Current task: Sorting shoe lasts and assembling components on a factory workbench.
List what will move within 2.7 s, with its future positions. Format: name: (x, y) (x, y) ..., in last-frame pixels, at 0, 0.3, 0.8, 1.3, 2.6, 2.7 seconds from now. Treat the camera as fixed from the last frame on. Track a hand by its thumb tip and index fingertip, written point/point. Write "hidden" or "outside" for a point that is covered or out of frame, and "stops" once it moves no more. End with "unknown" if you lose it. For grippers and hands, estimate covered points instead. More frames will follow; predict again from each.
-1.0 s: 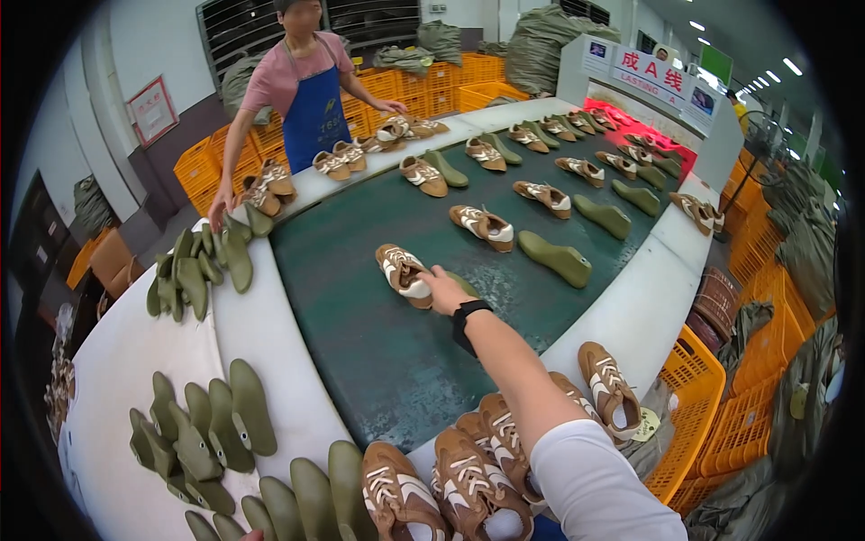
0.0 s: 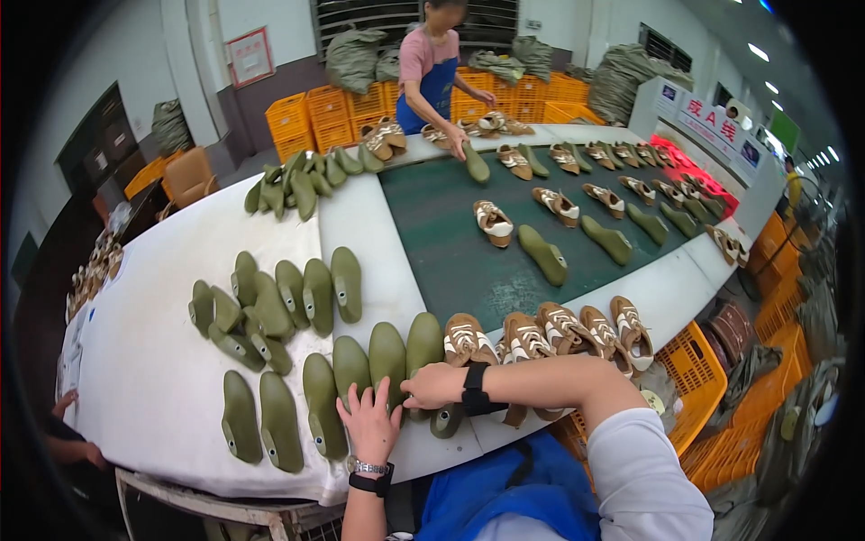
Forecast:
green shoe last: (423, 354) (420, 355) (462, 267) (484, 257) stops
brown and white sneaker: (530, 354) (530, 354) (530, 354) (530, 354) (523, 337) (532, 330)
left hand: (399, 412)/(386, 380) (395, 410)/(383, 381) (394, 414)/(381, 386) (386, 411)/(374, 381) (469, 387)/(459, 367) (458, 390)/(449, 369)
right hand: (409, 404)/(410, 391) (413, 364)/(418, 365) (472, 288)/(468, 286) (518, 281)/(507, 272) (545, 404)/(548, 380) (555, 393)/(557, 367)

